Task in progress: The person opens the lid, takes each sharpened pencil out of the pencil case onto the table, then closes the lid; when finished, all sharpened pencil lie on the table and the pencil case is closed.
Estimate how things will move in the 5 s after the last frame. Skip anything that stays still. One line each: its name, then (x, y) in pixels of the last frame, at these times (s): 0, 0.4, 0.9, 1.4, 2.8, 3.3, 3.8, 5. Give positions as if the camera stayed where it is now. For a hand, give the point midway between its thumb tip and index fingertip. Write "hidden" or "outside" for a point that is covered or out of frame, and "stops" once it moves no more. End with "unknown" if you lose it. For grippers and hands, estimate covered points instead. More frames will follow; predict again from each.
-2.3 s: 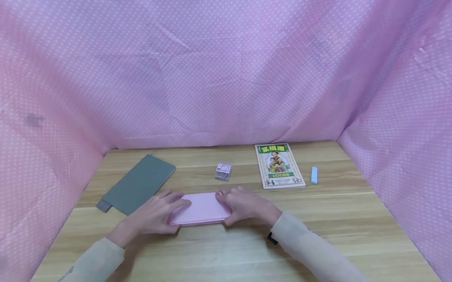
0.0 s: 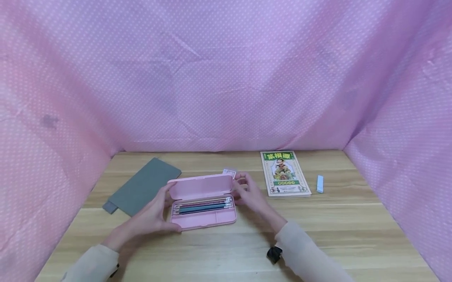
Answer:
teal striped pencil: hidden hidden hidden hidden (198, 212) (200, 211) (201, 212) (218, 207)
right hand: (231, 183) (227, 191) (227, 204) (223, 214) (214, 215) (213, 213) (214, 211) (238, 208)

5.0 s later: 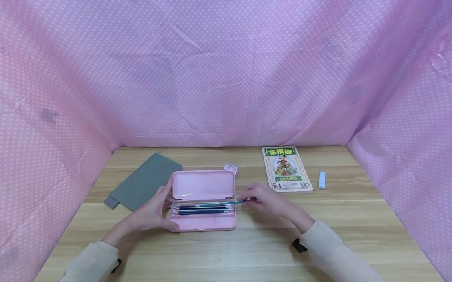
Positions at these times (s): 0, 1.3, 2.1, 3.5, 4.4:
teal striped pencil: (220, 204) (272, 200) stops
right hand: (240, 204) (289, 203) (286, 201) (220, 201) (210, 209)

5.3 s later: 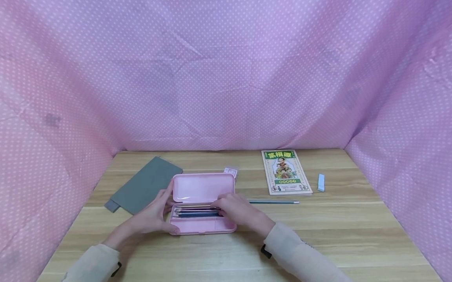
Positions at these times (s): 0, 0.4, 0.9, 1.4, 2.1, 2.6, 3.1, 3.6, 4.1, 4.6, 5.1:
red striped pencil: (201, 208) (200, 207) (200, 202) (222, 187) (269, 204) stops
right hand: (212, 213) (211, 213) (212, 207) (239, 196) (280, 207) (285, 209) (283, 211) (283, 208) (282, 207) (281, 206) (273, 200)

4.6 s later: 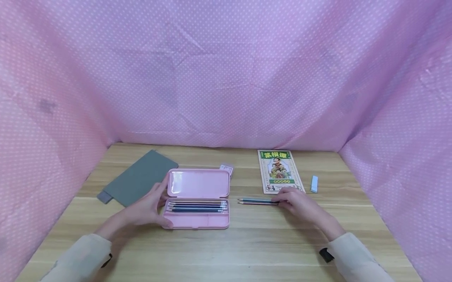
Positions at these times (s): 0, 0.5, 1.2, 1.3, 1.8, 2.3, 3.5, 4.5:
dark striped pencil: hidden hidden hidden hidden hidden (196, 206) (198, 206) (258, 201)
right hand: (275, 205) (267, 199) (217, 207) (214, 209) (209, 210) (206, 209) (207, 210) (269, 205)

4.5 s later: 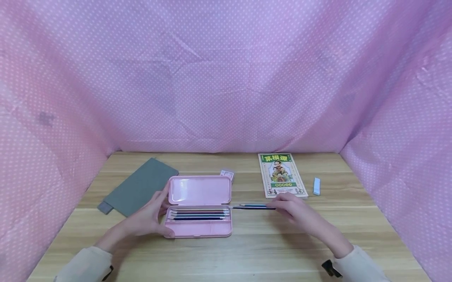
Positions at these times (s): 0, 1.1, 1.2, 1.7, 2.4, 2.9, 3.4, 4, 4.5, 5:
dark striped pencil: (256, 208) (269, 213) (269, 214) (269, 214) stops
right hand: (271, 210) (282, 215) (282, 215) (281, 215) (264, 210) (233, 210) (216, 210) (205, 213) stops

